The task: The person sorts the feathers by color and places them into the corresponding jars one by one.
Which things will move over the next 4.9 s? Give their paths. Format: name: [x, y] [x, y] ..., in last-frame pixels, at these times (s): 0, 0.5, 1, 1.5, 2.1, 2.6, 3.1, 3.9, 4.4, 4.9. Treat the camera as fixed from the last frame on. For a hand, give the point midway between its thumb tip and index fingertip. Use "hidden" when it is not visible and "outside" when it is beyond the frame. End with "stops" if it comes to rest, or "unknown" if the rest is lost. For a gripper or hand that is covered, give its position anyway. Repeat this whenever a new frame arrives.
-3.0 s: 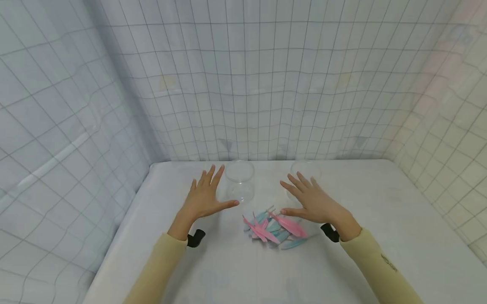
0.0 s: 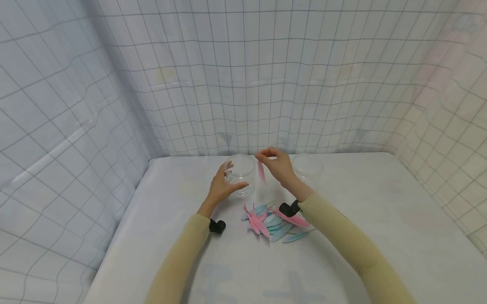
pink feather: [261, 171] [248, 157] [241, 185] stops
pink feather: hidden hidden hidden hidden [290, 217] [290, 217] [290, 219] [284, 214] [270, 191] [252, 158]
right hand: [249, 156] [239, 143] [234, 158] [248, 171] [259, 197] [263, 210] [263, 213] [259, 200] [251, 175] [244, 139]

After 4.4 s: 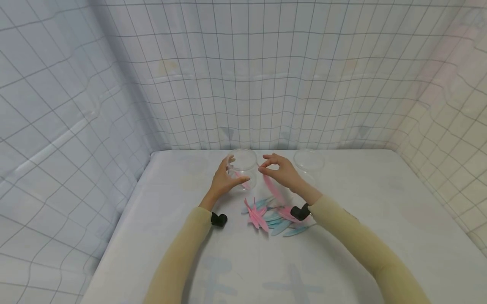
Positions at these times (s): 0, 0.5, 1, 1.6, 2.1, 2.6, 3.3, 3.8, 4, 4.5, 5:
pink feather: [272, 186] [254, 153] [243, 160] [244, 172] [244, 172] [244, 172] [244, 172] [244, 172] [244, 172] [244, 172] hidden
pink feather: hidden [290, 213] [290, 213] [290, 213] [290, 213] [292, 213] [291, 209] [282, 183] [277, 170] [254, 149] [241, 160]
right hand: [252, 170] [246, 134] [238, 140] [262, 174] [265, 197] [268, 203] [267, 195] [258, 171] [253, 157] [236, 130] [232, 138]

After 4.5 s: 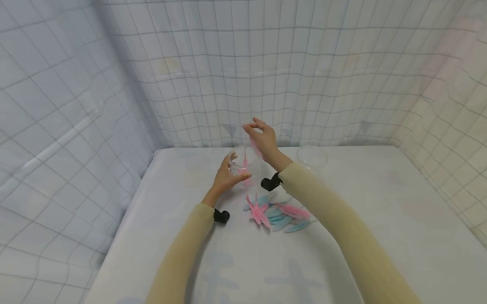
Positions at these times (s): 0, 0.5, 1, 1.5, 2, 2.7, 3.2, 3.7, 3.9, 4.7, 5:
pink feather: [255, 146] [242, 157] [244, 175] [244, 175] [244, 175] hidden hidden hidden hidden hidden hidden
pink feather: [293, 211] [293, 211] [293, 211] [293, 211] [293, 211] [293, 211] [291, 206] [282, 182] [277, 169] [246, 152] [244, 173]
right hand: [237, 127] [233, 135] [248, 151] [262, 180] [268, 201] [269, 206] [265, 198] [257, 172] [253, 158] [233, 132] [235, 142]

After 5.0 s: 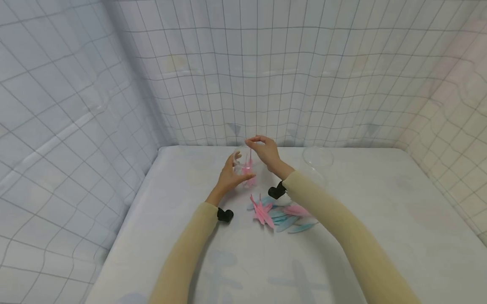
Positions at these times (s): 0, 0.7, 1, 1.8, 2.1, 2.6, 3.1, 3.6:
pink feather: [297, 210] [297, 210] [297, 210] [296, 212] [296, 212] [296, 205] [285, 170] [262, 145]
right hand: [240, 141] [264, 166] [267, 185] [271, 209] [271, 211] [269, 196] [263, 160] [247, 129]

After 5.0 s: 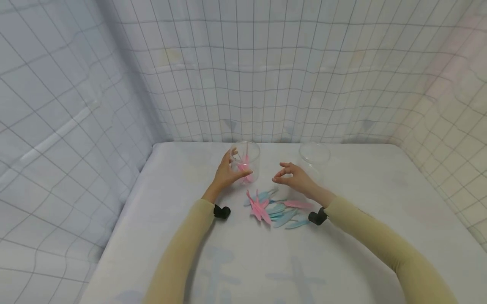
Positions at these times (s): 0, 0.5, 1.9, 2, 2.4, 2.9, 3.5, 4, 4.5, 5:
pink feather: [297, 204] hidden hidden hidden hidden [271, 162] [250, 148] [245, 167] stops
right hand: [266, 179] [268, 201] [272, 205] [272, 205] [270, 196] [256, 147] [242, 130] [254, 153] [245, 188] [243, 196]

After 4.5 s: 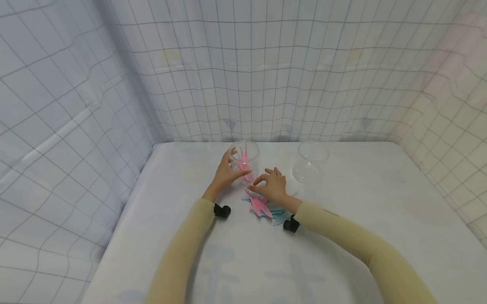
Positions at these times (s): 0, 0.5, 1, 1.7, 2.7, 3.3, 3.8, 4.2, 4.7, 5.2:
pink feather: [260, 205] [260, 205] [265, 203] [275, 192] [250, 147] [246, 168] stops
pink feather: hidden hidden [257, 205] [257, 205] [257, 205] [257, 205] [257, 205] [259, 205] [271, 201] [275, 195]
right hand: [245, 186] [242, 195] [246, 196] [253, 175] [241, 130] [256, 154] [251, 189] [253, 193] [255, 193] [257, 184]

